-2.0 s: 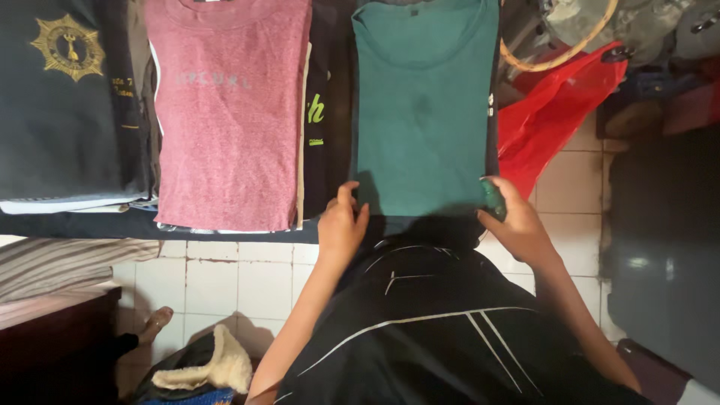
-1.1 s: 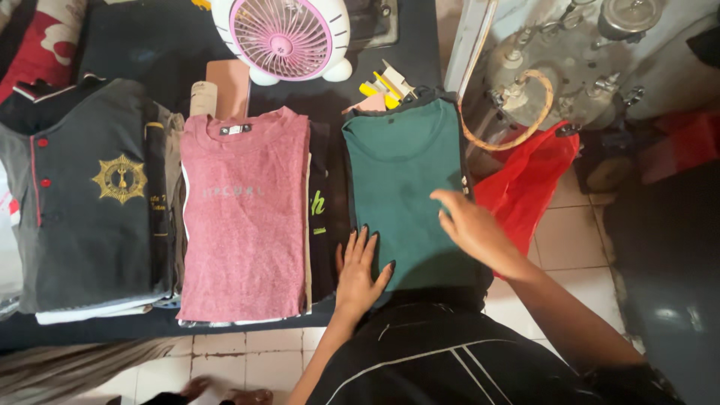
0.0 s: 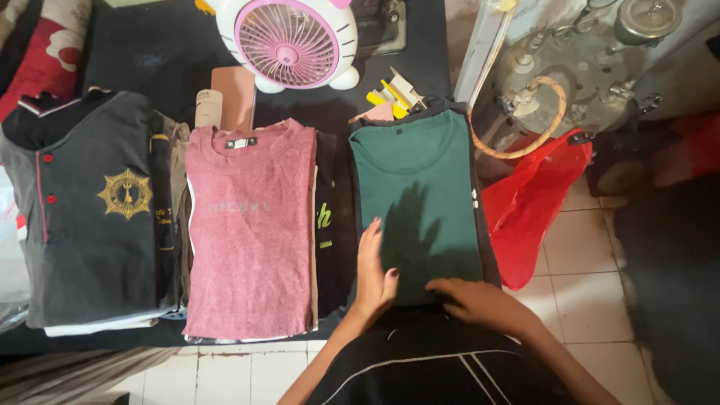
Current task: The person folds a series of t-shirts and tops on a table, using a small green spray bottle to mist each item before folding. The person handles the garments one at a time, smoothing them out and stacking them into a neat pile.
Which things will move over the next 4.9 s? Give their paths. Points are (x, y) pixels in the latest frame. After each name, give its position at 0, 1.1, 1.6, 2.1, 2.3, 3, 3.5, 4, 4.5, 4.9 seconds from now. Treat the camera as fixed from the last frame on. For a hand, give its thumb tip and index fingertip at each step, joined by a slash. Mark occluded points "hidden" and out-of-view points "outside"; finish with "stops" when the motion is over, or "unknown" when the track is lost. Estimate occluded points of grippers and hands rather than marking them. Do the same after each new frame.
small green spray bottle: (443, 297) (424, 232) hidden hidden hidden (362, 282) (325, 285) (304, 305) (346, 321) (350, 305)
pink folded t-shirt: (251, 231) (251, 231) (251, 231) (251, 231) (251, 231) (251, 231) (229, 214) (197, 232) (234, 222) (266, 231)
left hand: (395, 266)/(379, 232) (400, 243)/(389, 222) (367, 241)/(357, 219) (421, 269)/(412, 234) (433, 269)/(418, 234) (282, 314)/(277, 293) (206, 317)/(193, 293) (173, 302)/(227, 294) (200, 285)/(222, 262) (221, 298)/(244, 265)
right hand: (441, 305)/(423, 280) (416, 237)/(408, 210) (424, 235)/(414, 220) (443, 233)/(434, 210) (444, 231)/(430, 208) (350, 297)/(343, 268) (316, 291)/(313, 279) (288, 297)/(292, 293) (337, 292)/(339, 283) (348, 236)/(337, 228)

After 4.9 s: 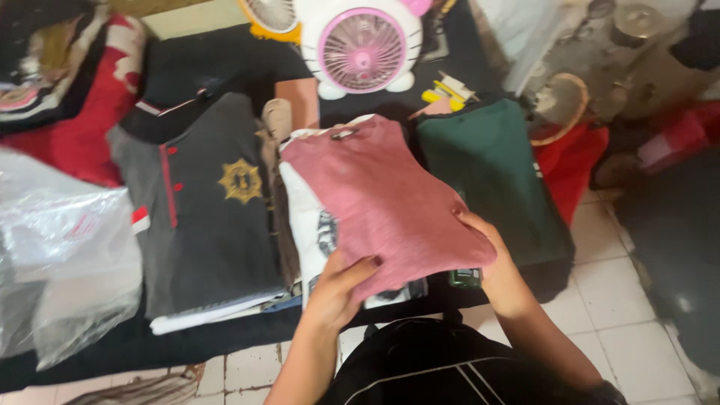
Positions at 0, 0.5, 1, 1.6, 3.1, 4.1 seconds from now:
small green spray bottle: (465, 276) (573, 226) (570, 212) (576, 215) hidden hidden
pink folded t-shirt: (388, 208) (509, 195) (488, 167) (485, 176) (495, 178) (495, 178)
left hand: (372, 266)/(381, 237) (435, 161)/(449, 153) (457, 217)/(455, 209) (457, 242)/(436, 221) (460, 226)/(447, 209) (453, 227)/(441, 211)
right hand: (459, 210)/(438, 208) (587, 147)/(563, 138) (548, 198)/(542, 178) (551, 207)/(561, 182) (526, 180)/(519, 167) (477, 158)/(466, 150)

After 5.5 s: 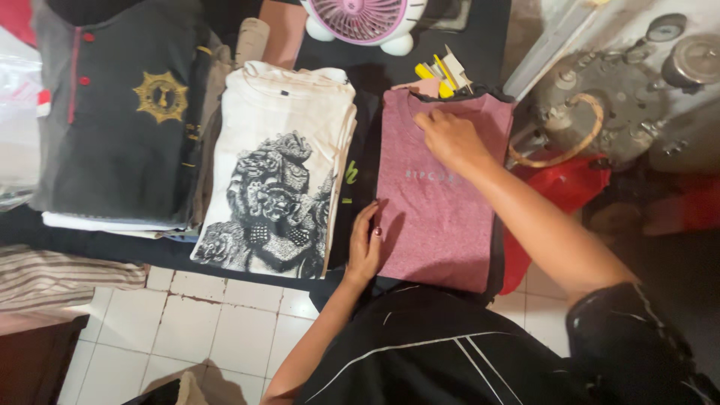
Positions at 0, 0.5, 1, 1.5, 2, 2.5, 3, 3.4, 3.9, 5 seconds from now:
small green spray bottle: hidden hidden (484, 149) (518, 108) (527, 119) (496, 139) (491, 185) (484, 218) (438, 247) (297, 242)
white t-shirt with black graphic: (278, 173) (278, 173) (278, 173) (278, 173) (278, 173) (278, 173) (278, 173) (278, 173) (278, 173) (244, 166)
left hand: (377, 228)/(375, 207) (376, 225)/(373, 203) (416, 191)/(413, 167) (404, 104)/(402, 102) (379, 98)/(381, 93) (442, 150)/(422, 117) (441, 197)/(429, 165) (440, 237)/(422, 203) (339, 270)/(329, 242) (182, 228)/(191, 228)
right hand: (429, 136)/(426, 124) (443, 206)/(435, 191) (471, 158)/(475, 130) (498, 114)/(514, 93) (508, 120)/(524, 106) (484, 142)/(499, 123) (476, 192)/(492, 166) (469, 226)/(484, 206) (423, 255)/(422, 231) (289, 215)/(296, 192)

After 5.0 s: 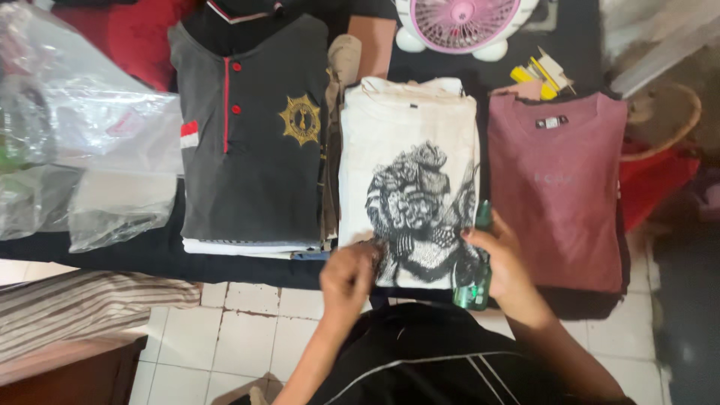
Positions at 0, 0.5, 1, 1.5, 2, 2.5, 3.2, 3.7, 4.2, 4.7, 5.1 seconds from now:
small green spray bottle: (476, 261) (458, 282) (546, 272) (703, 263) (691, 256) (676, 252) (673, 254) (605, 225) (609, 225) (634, 249) (596, 253)
white t-shirt with black graphic: (411, 189) (405, 221) (443, 250) (573, 248) (605, 174) (595, 183) (605, 187) (621, 170) stops
left hand: (369, 255)/(374, 254) (353, 253)/(367, 240) (371, 261)/(378, 231) (498, 213)/(503, 179) (541, 202)/(529, 178) (526, 232)/(515, 218) (540, 235)/(526, 204) (584, 244)/(569, 205) (576, 242)/(566, 204) (559, 261)/(560, 226) (546, 257)/(553, 227)
right hand: (464, 234)/(464, 211) (450, 261)/(448, 212) (524, 287)/(515, 221) (680, 273)/(677, 211) (662, 237)/(666, 197) (645, 240)/(649, 210) (644, 243)/(647, 213) (587, 200)/(587, 177) (595, 220)/(617, 189) (617, 239)/(641, 228) (566, 251)/(580, 232)

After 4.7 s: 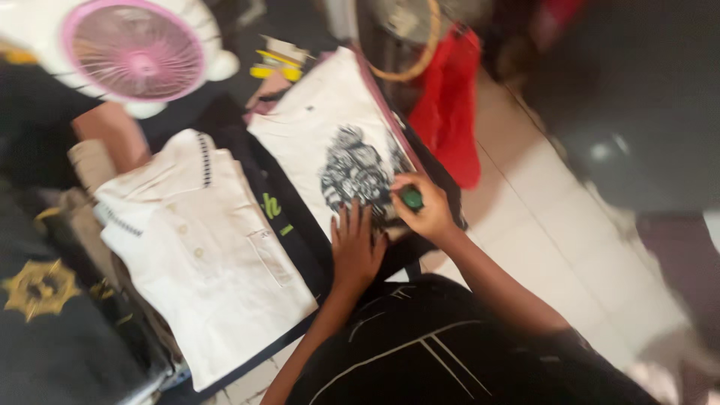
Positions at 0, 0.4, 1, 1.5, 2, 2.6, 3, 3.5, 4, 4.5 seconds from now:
small green spray bottle: (411, 199) (400, 213) (415, 286) (410, 334) (392, 315) (416, 269) (426, 194) (376, 93) (364, 101) (345, 121)
left hand: (383, 237)/(365, 208) (376, 239)/(364, 211) (376, 237)/(371, 206) (379, 260)/(374, 227) (381, 257)/(376, 227) (373, 268)/(366, 238) (368, 267)/(350, 234) (374, 250)/(344, 223) (383, 253)/(355, 227) (385, 250)/(358, 223)
right hand: (397, 198)/(401, 180) (382, 226)/(373, 208) (401, 274)/(405, 259) (399, 330)/(420, 307) (383, 310)/(408, 276) (415, 256)/(430, 220) (426, 178)/(421, 145) (375, 114)/(361, 76) (366, 117)/(340, 85) (348, 131)/(316, 113)

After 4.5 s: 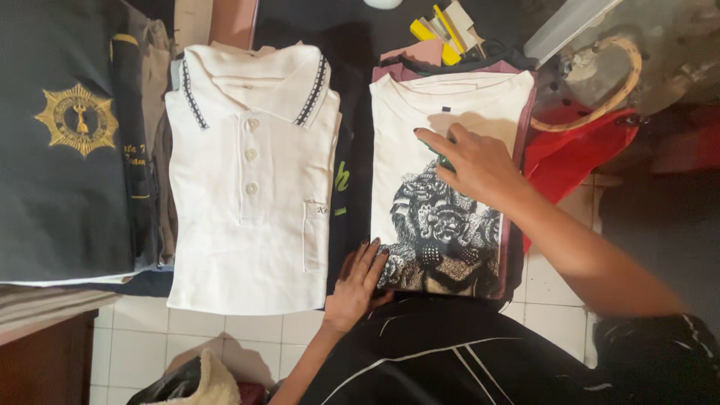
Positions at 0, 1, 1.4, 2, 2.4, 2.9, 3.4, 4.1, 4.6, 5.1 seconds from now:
small green spray bottle: (443, 160) (462, 248) (467, 254) (455, 266) (461, 274) (434, 206) (434, 206) (461, 215) (352, 275) (346, 298)
left hand: (389, 289)/(383, 252) (391, 288)/(384, 249) (393, 285)/(381, 245) (391, 286)/(381, 251) (385, 286)/(373, 251) (385, 288)/(372, 255) (384, 288)/(371, 253) (395, 316)/(392, 275) (241, 305)/(236, 267) (209, 291)/(204, 271)
right hand: (438, 170)/(421, 132) (462, 259)/(447, 228) (461, 266)/(455, 229) (448, 274)/(442, 241) (453, 293)/(450, 241) (423, 226)/(453, 194) (422, 223)/(452, 191) (449, 228)/(473, 204) (330, 291)/(344, 270) (329, 292)/(346, 275)

